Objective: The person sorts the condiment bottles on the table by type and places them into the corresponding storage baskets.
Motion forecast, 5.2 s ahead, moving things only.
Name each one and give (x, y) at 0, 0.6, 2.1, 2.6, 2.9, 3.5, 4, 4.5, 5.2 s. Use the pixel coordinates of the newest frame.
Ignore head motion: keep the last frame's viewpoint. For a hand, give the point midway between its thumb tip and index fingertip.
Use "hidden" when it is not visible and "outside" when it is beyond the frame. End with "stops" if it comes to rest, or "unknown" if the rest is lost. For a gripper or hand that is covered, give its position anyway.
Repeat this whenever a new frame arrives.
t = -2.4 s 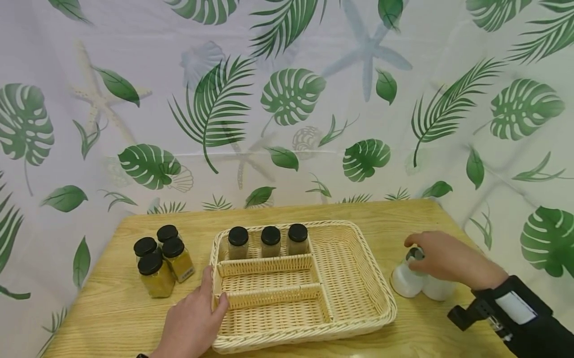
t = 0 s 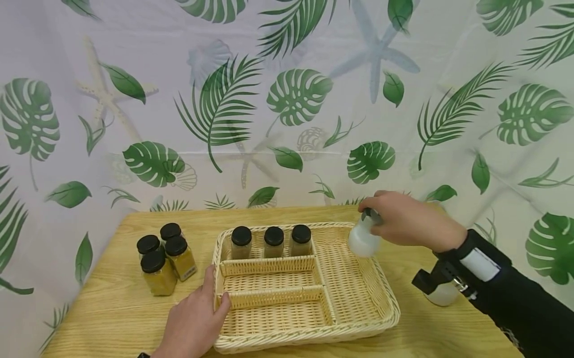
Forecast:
white shaker with blue lid: (366, 236) (343, 245) stops
white shaker with yellow-green lid: (444, 291) (444, 291) (444, 291) (444, 291) (444, 291) (440, 283) (438, 282) (433, 274) (407, 261)
right hand: (367, 219) (345, 227) (345, 229) (382, 232) (408, 244) (436, 260) (439, 263) (434, 254) (413, 241)

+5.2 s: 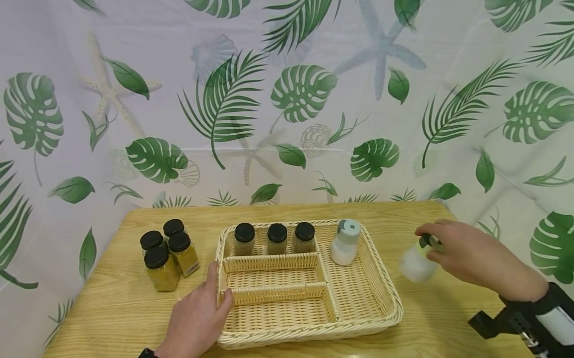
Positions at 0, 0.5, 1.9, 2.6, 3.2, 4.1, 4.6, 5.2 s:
white shaker with yellow-green lid: (420, 261) (401, 260) (357, 283) stops
right hand: (417, 240) (402, 240) (356, 263) (351, 263) (358, 251) (378, 243) (367, 241) (369, 242)

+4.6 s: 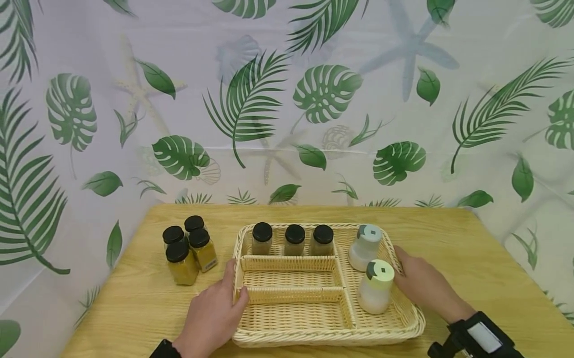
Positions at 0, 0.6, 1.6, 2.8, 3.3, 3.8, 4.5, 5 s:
black-lidded jar of yellow spice: (204, 251) (204, 251) (209, 253) (212, 256) (211, 246) (225, 239) (269, 249) (300, 254)
left hand: (254, 262) (254, 263) (222, 234) (222, 239) (222, 229) (236, 224) (280, 234) (304, 247)

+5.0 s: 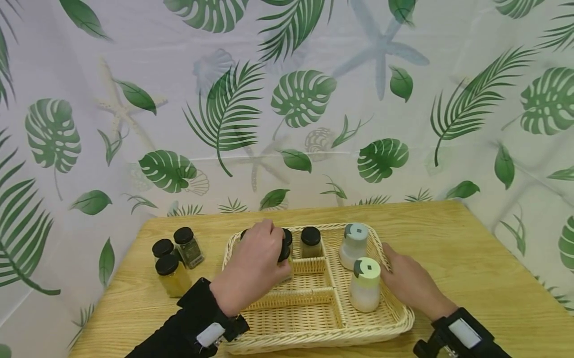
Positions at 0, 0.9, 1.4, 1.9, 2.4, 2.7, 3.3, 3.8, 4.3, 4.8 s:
black-lidded jar of yellow spice: (285, 257) (315, 269) (321, 271) (321, 272) (315, 271) stops
left hand: (289, 249) (317, 258) (322, 261) (324, 260) (310, 255) (294, 254) (247, 250) (216, 254) (199, 250) (199, 255)

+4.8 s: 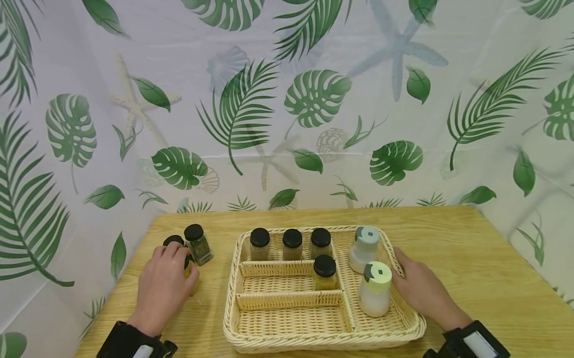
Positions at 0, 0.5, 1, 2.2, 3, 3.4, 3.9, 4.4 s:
black-lidded jar of yellow spice: (188, 273) (189, 275) (188, 276) (208, 259) (245, 259) (257, 268) (265, 274) (266, 275)
left hand: (208, 253) (207, 253) (204, 253) (221, 237) (257, 238) (270, 246) (277, 256) (278, 258)

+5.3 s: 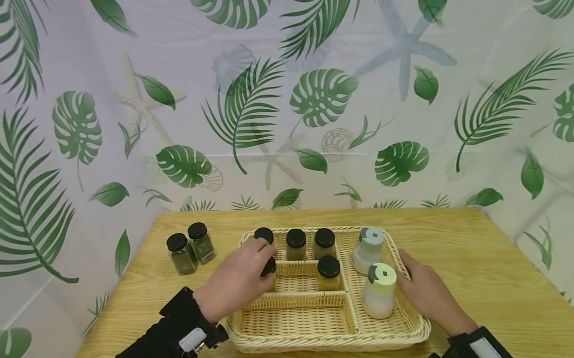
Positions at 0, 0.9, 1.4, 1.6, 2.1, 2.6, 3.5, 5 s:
black-lidded jar of green herbs: (202, 244) (205, 244) (206, 244) (206, 244) (206, 245) (207, 242) (226, 240) (295, 285)
left hand: (285, 256) (235, 223) (223, 221) (222, 222) (218, 226) (221, 223) (238, 222) (302, 256)

